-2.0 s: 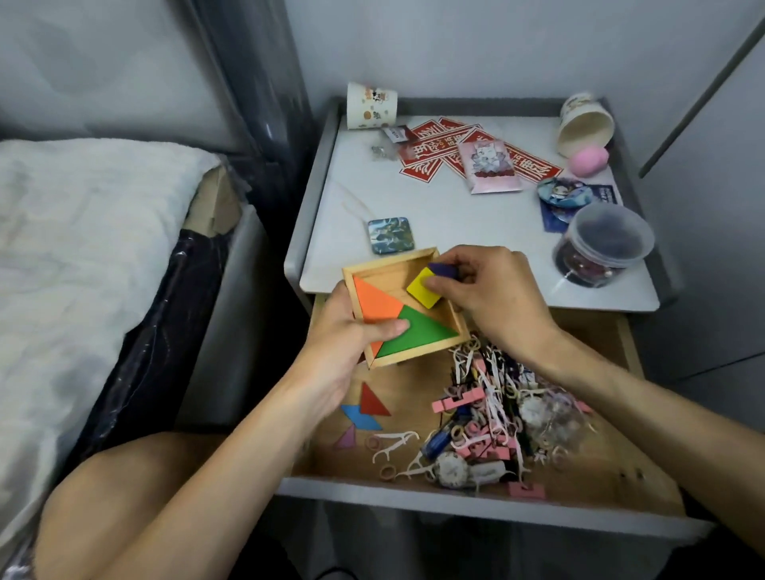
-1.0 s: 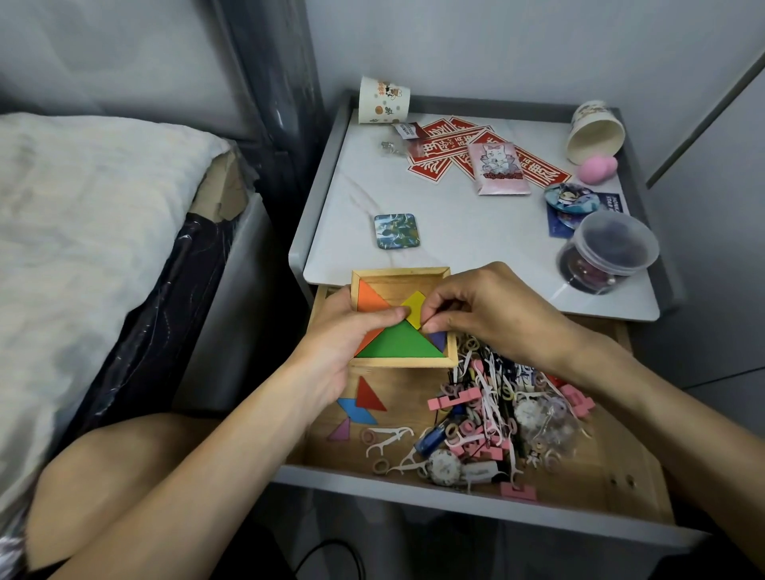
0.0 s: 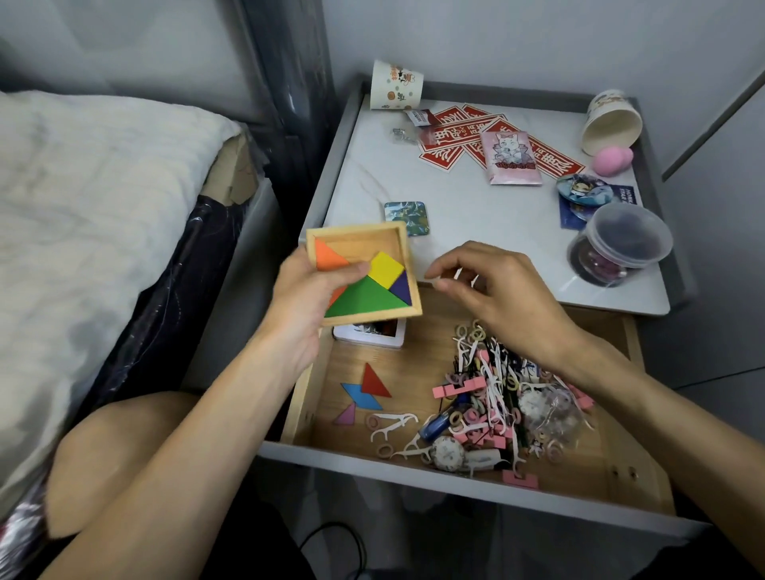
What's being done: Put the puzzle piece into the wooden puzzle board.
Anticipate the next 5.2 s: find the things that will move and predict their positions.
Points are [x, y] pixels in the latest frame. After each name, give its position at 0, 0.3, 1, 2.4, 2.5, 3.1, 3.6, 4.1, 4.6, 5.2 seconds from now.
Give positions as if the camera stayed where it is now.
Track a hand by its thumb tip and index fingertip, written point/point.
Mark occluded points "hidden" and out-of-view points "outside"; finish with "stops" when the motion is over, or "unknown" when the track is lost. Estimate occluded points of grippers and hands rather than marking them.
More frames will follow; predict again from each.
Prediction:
wooden tangram puzzle board: [363, 273] [319, 247] [317, 241] [326, 245] [325, 245] [377, 279] [428, 330] [426, 328] [422, 326] [428, 331]
yellow square puzzle piece: [385, 269] [339, 237] [338, 230] [345, 235] [345, 236] [397, 278] [451, 332] [449, 333] [442, 328] [448, 335]
dark purple triangle puzzle piece: [402, 288] [361, 248] [361, 241] [368, 246] [368, 247] [412, 298] [459, 357] [459, 358] [452, 355] [460, 360]
blue parallelogram puzzle piece: [361, 397] [361, 397] hidden [348, 395] [344, 401] [447, 316] [439, 288] [420, 288] stops
small pink triangle puzzle piece: [347, 416] [347, 416] [347, 416] [352, 406] [352, 405] [466, 300] [477, 282] [463, 281] [451, 279] [432, 314]
left hand: [365, 269]/[350, 249] [322, 243]/[305, 229] [321, 236]/[304, 225] [328, 240]/[312, 228] [328, 241]/[312, 229] [381, 277]/[373, 259] [434, 325]/[434, 301] [433, 326]/[434, 299] [414, 288]/[418, 288] [416, 289]/[423, 291]
right hand: [432, 289]/[422, 279] [375, 396]/[364, 380] [349, 406]/[344, 403] [364, 391]/[358, 384] [355, 392]/[358, 391] [450, 315]/[452, 302] [457, 289]/[452, 282] [459, 310]/[436, 295] [452, 281]/[444, 276] [437, 298]/[435, 295]

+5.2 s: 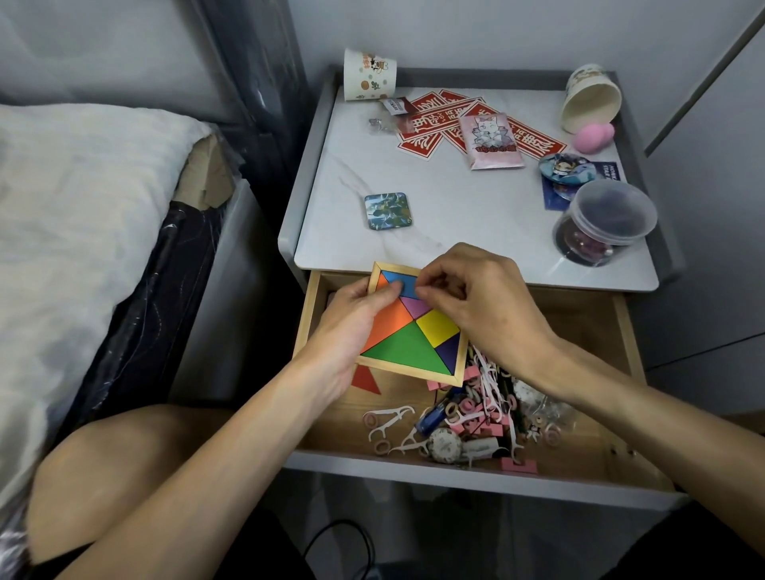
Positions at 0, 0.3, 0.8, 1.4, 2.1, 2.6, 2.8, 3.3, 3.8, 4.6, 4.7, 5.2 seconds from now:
wooden tangram puzzle board: [415, 324] [364, 279] [307, 245] [324, 255] [391, 301] [397, 306] [398, 304] [319, 260] [324, 264] [367, 294] [367, 298] [361, 399]
yellow square puzzle piece: [436, 326] [386, 276] [335, 236] [354, 248] [412, 304] [419, 306] [418, 303] [344, 251] [351, 255] [388, 295] [387, 302] [380, 395]
dark purple triangle puzzle piece: [449, 352] [404, 296] [360, 249] [375, 264] [423, 327] [430, 329] [431, 326] [365, 265] [371, 270] [402, 317] [400, 325] [390, 414]
blue parallelogram puzzle piece: [403, 283] [350, 247] [295, 222] [314, 229] [383, 268] [388, 272] [386, 269] [301, 233] [310, 234] [358, 261] [360, 267] [359, 370]
small pink triangle puzzle piece: [415, 307] [372, 263] [317, 230] [331, 239] [392, 284] [397, 287] [396, 284] [319, 242] [325, 246] [369, 278] [372, 285] [364, 385]
red triangle puzzle piece: [365, 380] [365, 380] [361, 382] [389, 373] [421, 275] [425, 275] [423, 273] [340, 224] [348, 227] [397, 266] [399, 274] [386, 370]
bunch of white floss picks and hair ties: [393, 431] [393, 431] [393, 431] [393, 431] [393, 431] [393, 431] [393, 431] [387, 433] [420, 430] [443, 407] stops
left hand: [400, 282]/[408, 283] [367, 263]/[361, 252] [315, 228]/[305, 223] [342, 245]/[326, 231] [403, 293]/[391, 268] [410, 294]/[395, 270] [410, 290]/[394, 267] [331, 243]/[315, 231] [339, 246]/[321, 234] [377, 286]/[365, 268] [378, 288]/[365, 273] [310, 323]/[298, 316]
right hand: [422, 290]/[419, 286] [443, 257]/[436, 258] [372, 379]/[348, 371] [394, 377]/[387, 373] [424, 271]/[428, 267] [421, 271]/[432, 261] [422, 266]/[433, 245] [388, 436]/[355, 415] [419, 417]/[408, 424] [409, 290]/[406, 297] [408, 300]/[404, 306] [396, 386]/[396, 395]

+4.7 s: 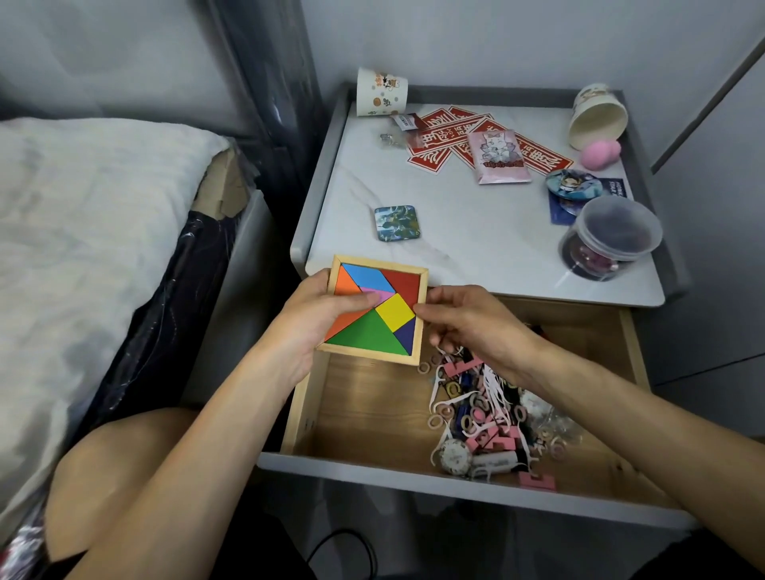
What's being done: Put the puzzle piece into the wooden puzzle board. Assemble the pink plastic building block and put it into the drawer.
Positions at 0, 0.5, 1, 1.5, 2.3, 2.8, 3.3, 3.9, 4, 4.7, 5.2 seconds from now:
wooden tangram puzzle board: [375, 309] [364, 408] [355, 394] [353, 395] [385, 397] stops
yellow square puzzle piece: [394, 312] [383, 405] [373, 391] [370, 392] [380, 392] [386, 392] stops
dark purple triangle puzzle piece: [406, 335] [395, 423] [384, 410] stops
blue parallelogram puzzle piece: [368, 277] [365, 379] [357, 364] [357, 366] [354, 363] [354, 363] [354, 363] [354, 363] [354, 363] [354, 363] hidden
small pink triangle puzzle piece: [380, 295] [370, 394] [361, 379] [360, 379] [364, 379] [366, 379] [366, 379] [366, 379] [366, 379] [366, 379] hidden
red triangle puzzle piece: [406, 285] [391, 380] [383, 370] [380, 368] [387, 370] stops
long pink notched block: hidden hidden hidden hidden hidden hidden hidden hidden hidden [502, 406] [436, 324]
long pink notched block: [464, 365] [464, 365] [464, 365] [464, 365] [464, 365] [492, 360] [518, 349] [499, 358] [499, 361] [521, 353] [489, 333]
long pink notched block: hidden hidden hidden hidden hidden hidden hidden hidden hidden [513, 342] [511, 310]
left hand: [385, 299]/[373, 283] [319, 330]/[307, 323] [305, 327]/[307, 315] [302, 327]/[304, 317] [443, 371]/[437, 358] [474, 437]/[489, 394] [460, 394]/[473, 386] [481, 411]/[482, 405] [489, 430]/[479, 425] [495, 430]/[481, 413] [444, 335]/[445, 337]
right hand: [415, 311]/[411, 316] [401, 395]/[402, 404] [394, 380]/[400, 378] [376, 437]/[384, 387] [486, 360]/[475, 353] [520, 374]/[475, 348] [562, 358]/[525, 343] [533, 358]/[489, 337] [524, 353]/[490, 336] [555, 344]/[523, 327] [504, 333]/[505, 337]

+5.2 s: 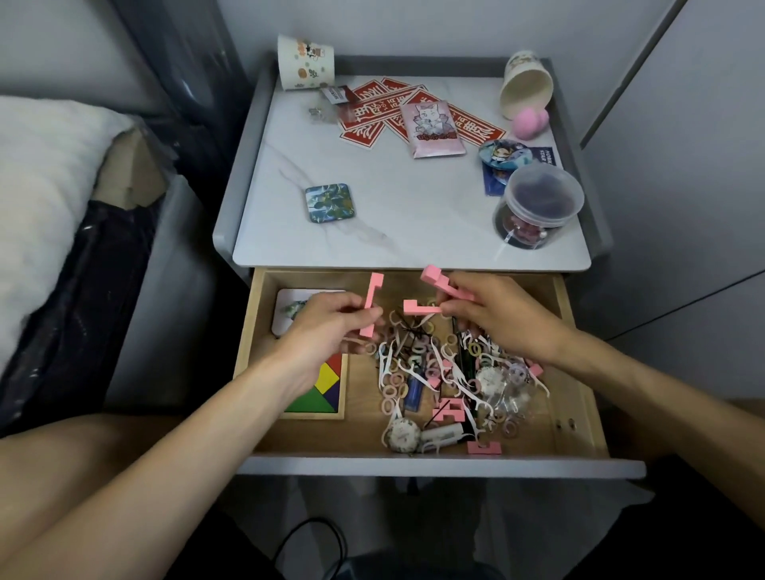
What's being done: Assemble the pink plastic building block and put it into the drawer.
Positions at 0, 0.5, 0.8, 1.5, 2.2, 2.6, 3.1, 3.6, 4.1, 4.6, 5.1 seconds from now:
long pink notched block: [372, 304] [378, 304] [375, 290] [370, 300] [382, 284] [387, 289] [381, 274] [382, 273] [382, 275] [374, 272] [377, 281]
long pink notched block: [422, 309] [399, 305] [399, 288] [400, 289] [388, 314] [388, 318] [376, 294] [381, 295] [381, 297] [372, 294] [373, 301]
long pink notched block: [446, 283] [437, 252] [437, 250] [430, 248] [411, 266] [407, 265] [431, 257] [428, 258] [424, 257] [438, 238] [407, 259]
left hand: [380, 314]/[382, 317] [392, 321]/[388, 314] [390, 300]/[379, 275] [370, 276]/[379, 263] [374, 290]/[375, 282] [371, 286]/[376, 285] [351, 274]/[357, 274] [354, 276]/[362, 277] [357, 280]/[359, 270] [350, 275]/[353, 268] [357, 280]/[358, 272]
right hand: [440, 307]/[442, 311] [400, 284]/[414, 285] [396, 275]/[410, 279] [395, 275]/[413, 277] [384, 300]/[404, 299] [384, 299]/[404, 299] [397, 290]/[419, 289] [401, 287]/[396, 272] [401, 288]/[395, 273] [411, 263]/[407, 260] [399, 268]/[406, 260]

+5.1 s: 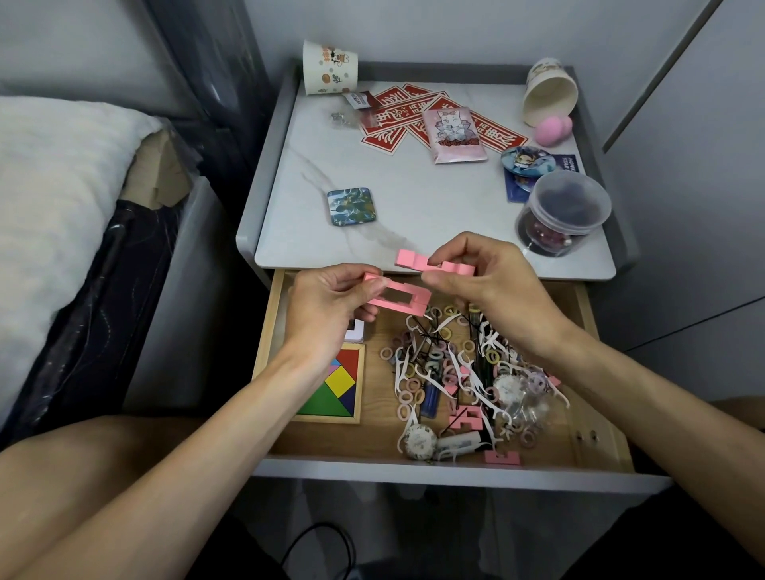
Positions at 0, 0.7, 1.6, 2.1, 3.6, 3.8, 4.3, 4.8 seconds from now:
long pink notched block: [400, 286] [415, 302] [413, 301] [401, 291] [307, 427] stops
long pink notched block: [396, 306] [409, 321] [412, 323] [398, 312] [305, 445] stops
long pink notched block: [434, 264] [436, 251] [406, 286] [403, 280] [296, 419] [293, 420] [303, 421] [303, 421]
left hand: [381, 285]/[381, 276] [395, 300]/[397, 290] [395, 296]/[399, 285] [379, 285]/[384, 281] [259, 321]/[263, 311] [266, 325]/[264, 310] stops
right hand: [426, 274]/[433, 266] [440, 254]/[422, 240] [412, 289]/[391, 268] [403, 314]/[403, 255] [325, 417]/[292, 408] [337, 410]/[284, 400] [325, 417]/[297, 411] [317, 422]/[294, 414]

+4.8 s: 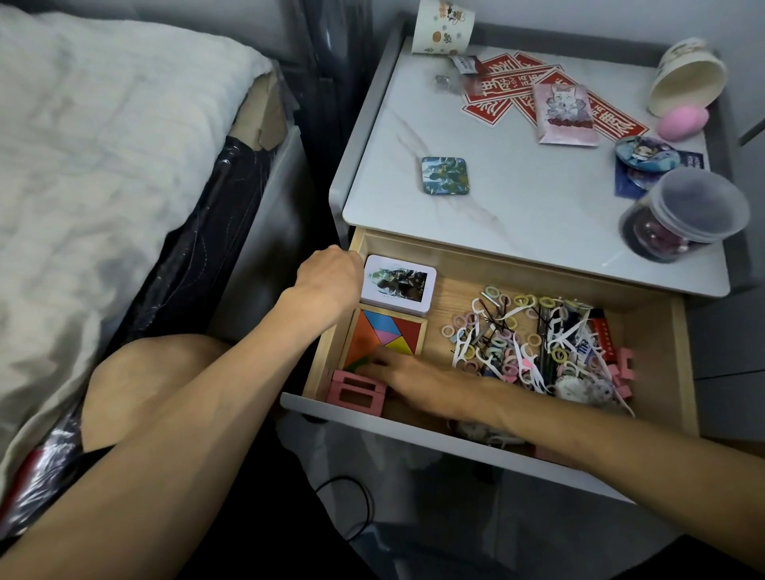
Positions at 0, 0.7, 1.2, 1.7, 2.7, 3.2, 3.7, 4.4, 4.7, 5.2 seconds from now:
short pink notched block: [554, 456] [554, 456] [554, 456] [556, 453] [553, 392] hidden hidden [548, 325] [538, 311] [536, 315]
short pink notched block: hidden hidden hidden hidden hidden [513, 327] [480, 330] [500, 339] [490, 322] [486, 318]
short pink notched block: [526, 404] [526, 404] [526, 404] [526, 404] [526, 404] [522, 402] [510, 387] [522, 337] [500, 309] [499, 303]
left hand: [346, 282]/[340, 264] [343, 284]/[337, 266] [345, 271]/[346, 251] [507, 367]/[540, 366] [509, 364]/[547, 345] [516, 321]/[517, 314] [486, 321]/[478, 323] [514, 321]/[509, 332] [483, 305]/[496, 310] [482, 301]/[487, 296]
right hand: [374, 384]/[352, 372] [393, 383]/[349, 360] [423, 375]/[393, 354] [546, 448]/[523, 450] [550, 401]/[538, 389] [527, 402]/[524, 391] [518, 387]/[520, 394] [517, 326]/[509, 326] [507, 318]/[508, 307] [501, 319]/[500, 306]

